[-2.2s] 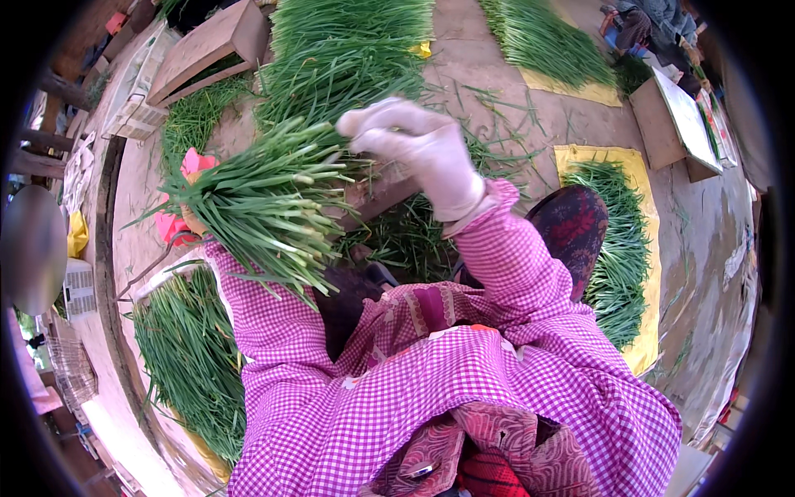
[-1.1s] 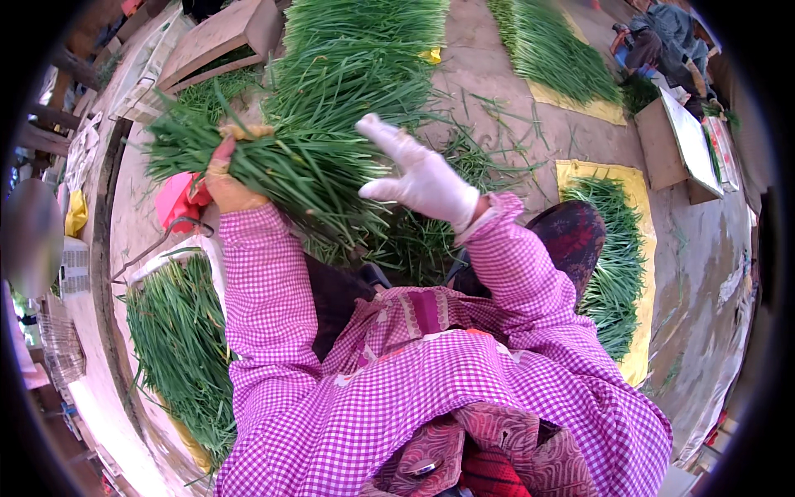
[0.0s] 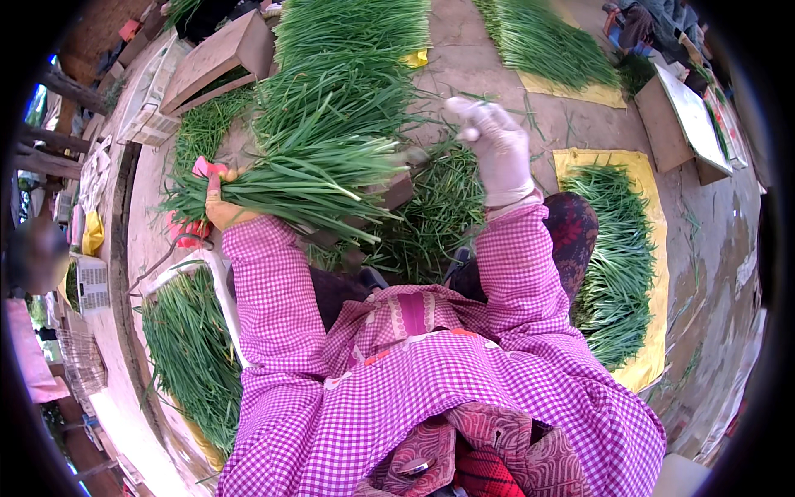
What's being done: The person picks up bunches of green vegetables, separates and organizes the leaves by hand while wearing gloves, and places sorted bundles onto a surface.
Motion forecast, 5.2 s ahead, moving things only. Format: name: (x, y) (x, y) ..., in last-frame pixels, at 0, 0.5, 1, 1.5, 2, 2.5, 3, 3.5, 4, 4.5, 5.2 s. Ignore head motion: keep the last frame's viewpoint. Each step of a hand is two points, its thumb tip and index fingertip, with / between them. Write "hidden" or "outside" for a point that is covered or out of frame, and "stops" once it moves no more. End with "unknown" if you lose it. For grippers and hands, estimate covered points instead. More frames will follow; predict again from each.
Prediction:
bunch of green garlic chives: (288, 186) (291, 197) (287, 198) (300, 196) (294, 204) (283, 205) (276, 204) (281, 208) (276, 208) (281, 207) (275, 205)
left hand: (210, 174)/(219, 178) (242, 170)/(251, 171) (224, 179)/(229, 178) (281, 173)/(286, 172) (207, 197)/(216, 199) (193, 210)/(204, 211) (193, 216)/(205, 214) (201, 213)/(208, 214) (193, 222)/(204, 221) (198, 214)/(209, 218) (192, 225)/(201, 225)
right hand: (482, 108)/(469, 103) (352, 195)/(366, 187) (442, 146)/(450, 146) (358, 182)/(362, 166) (504, 108)/(490, 106) (368, 214)/(368, 188) (432, 148)/(428, 148) (428, 143)/(425, 145) (407, 167)/(405, 166) (350, 203)/(349, 196) (412, 153)/(409, 146)

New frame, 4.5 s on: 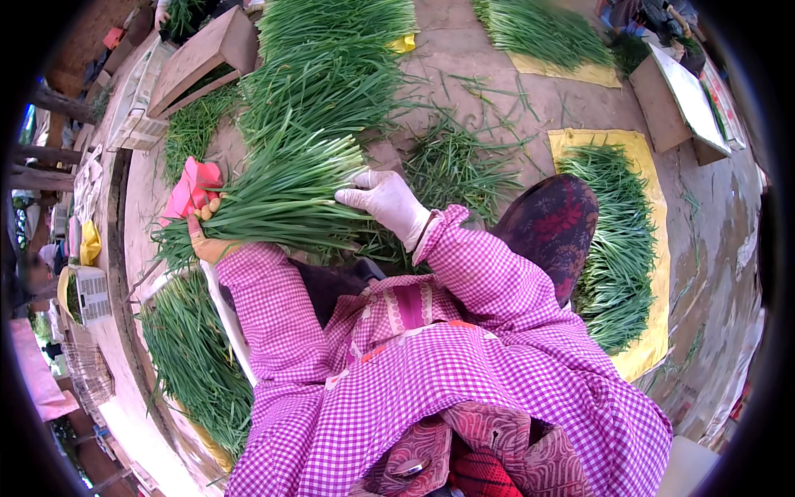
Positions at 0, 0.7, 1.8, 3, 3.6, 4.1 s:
bunch of green garlic chives: (271, 203) (265, 201) (267, 197) (285, 203) (287, 205) (280, 208)
left hand: (188, 217)/(199, 219) (183, 228)/(191, 228) (185, 222)/(195, 227) (204, 200)/(215, 211) (208, 197)/(218, 211) (199, 200)/(211, 204)
right hand: (338, 195)/(338, 188) (401, 140)/(398, 132) (348, 189)/(347, 175) (402, 136)/(409, 111) (380, 174)/(381, 164) (442, 120)/(449, 115)

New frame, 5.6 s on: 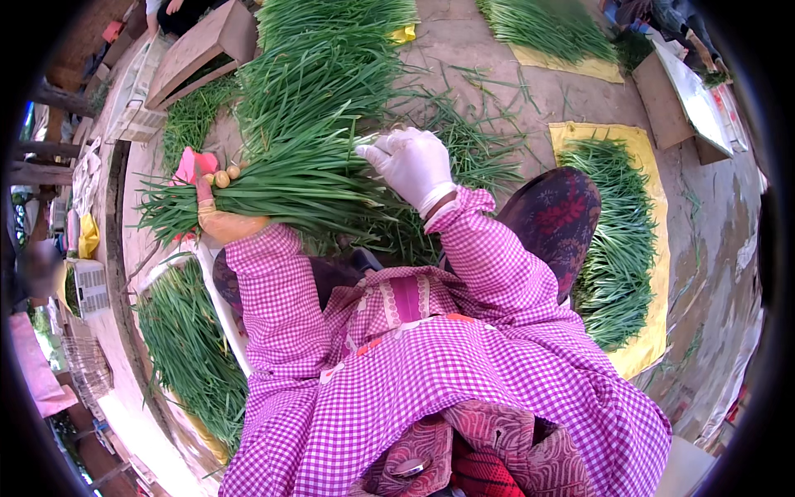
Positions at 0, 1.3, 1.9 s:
bunch of green garlic chives: (273, 189) (243, 184) (263, 185)
left hand: (199, 179)/(210, 183) (152, 212)/(163, 212) (190, 174)/(202, 182)
right hand: (361, 155)/(377, 153) (400, 147)/(394, 137) (351, 194)/(343, 182)

